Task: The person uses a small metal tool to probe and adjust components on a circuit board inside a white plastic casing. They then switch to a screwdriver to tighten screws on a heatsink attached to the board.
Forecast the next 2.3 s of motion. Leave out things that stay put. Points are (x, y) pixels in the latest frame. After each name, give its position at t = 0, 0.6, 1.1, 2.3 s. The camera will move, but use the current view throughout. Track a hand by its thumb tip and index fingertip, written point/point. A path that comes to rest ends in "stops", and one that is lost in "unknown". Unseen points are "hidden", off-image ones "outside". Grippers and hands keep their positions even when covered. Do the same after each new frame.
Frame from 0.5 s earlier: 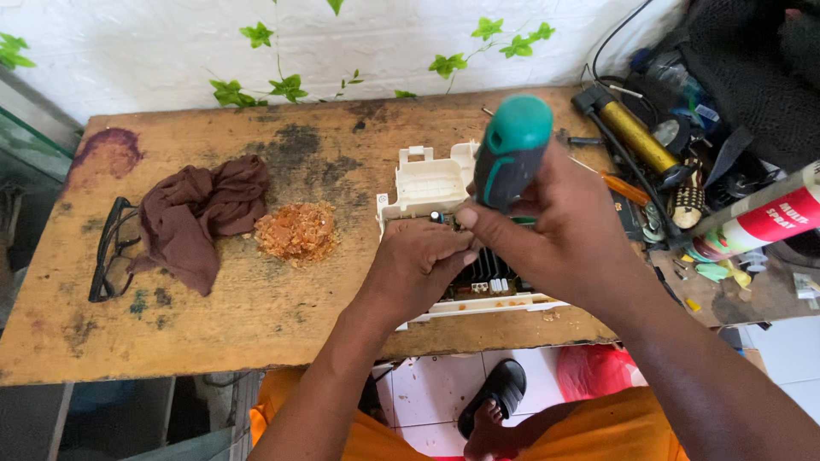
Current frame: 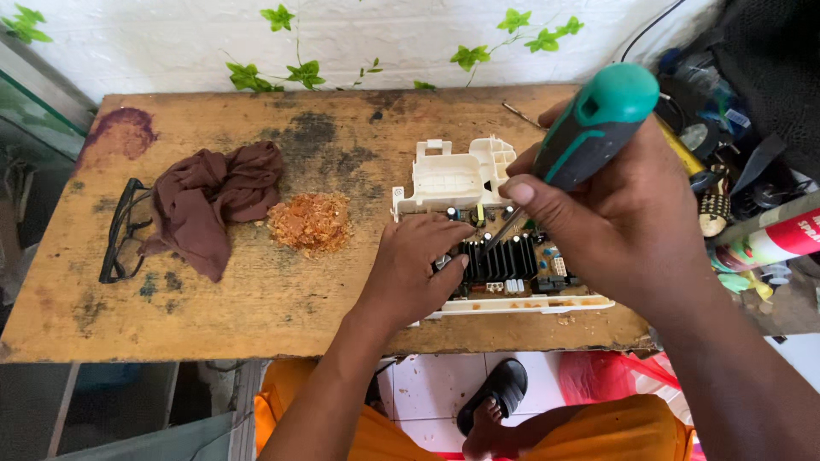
green and black screwdriver: (577, 143) (536, 157) (551, 164) (592, 156)
left hand: (463, 261)/(472, 232) (456, 261)/(481, 253) (456, 259)/(483, 246) (478, 280)/(485, 236)
right hand: (509, 189)/(548, 132) (480, 203)/(514, 162) (498, 210)/(526, 174) (526, 205)/(564, 149)

